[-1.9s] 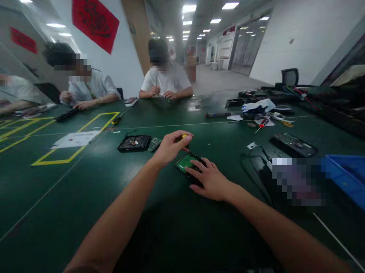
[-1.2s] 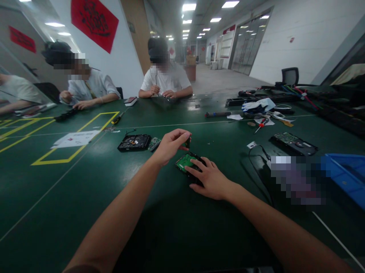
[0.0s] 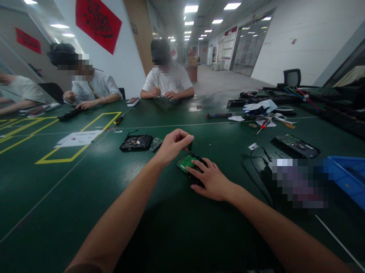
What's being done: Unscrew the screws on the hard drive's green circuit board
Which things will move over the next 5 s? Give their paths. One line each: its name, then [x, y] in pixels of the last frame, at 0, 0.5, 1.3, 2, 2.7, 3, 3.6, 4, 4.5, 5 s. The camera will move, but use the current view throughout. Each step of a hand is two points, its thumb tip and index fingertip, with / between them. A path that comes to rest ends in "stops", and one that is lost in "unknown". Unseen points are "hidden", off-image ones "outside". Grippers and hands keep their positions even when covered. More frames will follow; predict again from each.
left hand: [193, 136]/[190, 138] [190, 134]/[195, 138] [193, 135]/[190, 135] [192, 136]/[190, 137] [193, 135]/[196, 139] [193, 136]/[193, 136] [192, 135]/[193, 137] [200, 141]/[199, 142] [192, 135]/[195, 138] [190, 132]/[193, 136]

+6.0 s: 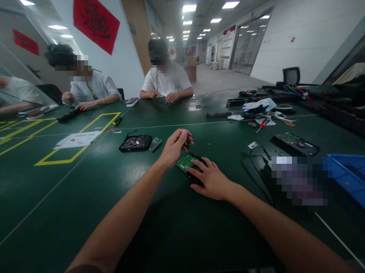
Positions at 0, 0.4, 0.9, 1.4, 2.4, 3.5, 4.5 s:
left hand: [187, 131]/[191, 135] [190, 135]/[193, 136] [189, 135]/[194, 136] [194, 138]/[190, 137] [188, 132]/[191, 136] [191, 133]/[187, 139] [194, 135]/[191, 138]

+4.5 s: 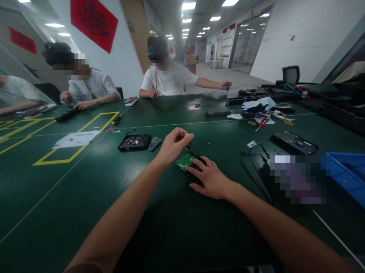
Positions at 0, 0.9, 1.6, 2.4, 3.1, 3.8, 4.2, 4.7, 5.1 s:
left hand: [193, 135]/[189, 137] [188, 133]/[190, 138] [189, 134]/[194, 136] [189, 135]/[193, 136] [195, 139]/[189, 136] [193, 139]/[189, 137] [189, 135]/[193, 131] [193, 140]/[185, 135] [190, 141]/[193, 128]

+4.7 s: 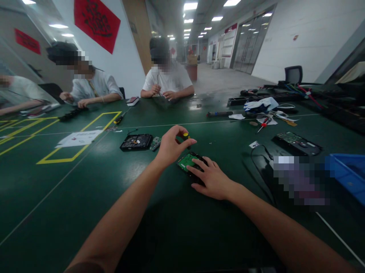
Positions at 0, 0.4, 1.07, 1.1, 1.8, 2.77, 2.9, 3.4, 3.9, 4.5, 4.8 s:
left hand: [195, 140]/[187, 134] [192, 140]/[195, 128] [191, 141]/[194, 132] [190, 141]/[194, 132] [193, 143]/[201, 131] [195, 144]/[199, 133] [193, 142]/[199, 133] [194, 142]/[198, 134] [190, 140]/[197, 133] [192, 142]/[196, 133] [191, 141]/[197, 130]

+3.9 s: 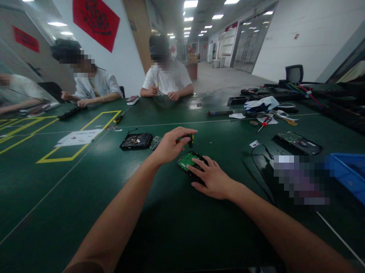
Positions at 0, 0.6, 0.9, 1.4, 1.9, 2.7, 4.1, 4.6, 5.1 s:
left hand: [190, 139]/[198, 132] [192, 141]/[196, 132] [192, 140]/[198, 129] [194, 142]/[194, 131] [190, 140]/[198, 130] [194, 141]/[195, 132] [189, 140]/[196, 125] [195, 143]/[190, 133] [194, 142]/[198, 129]

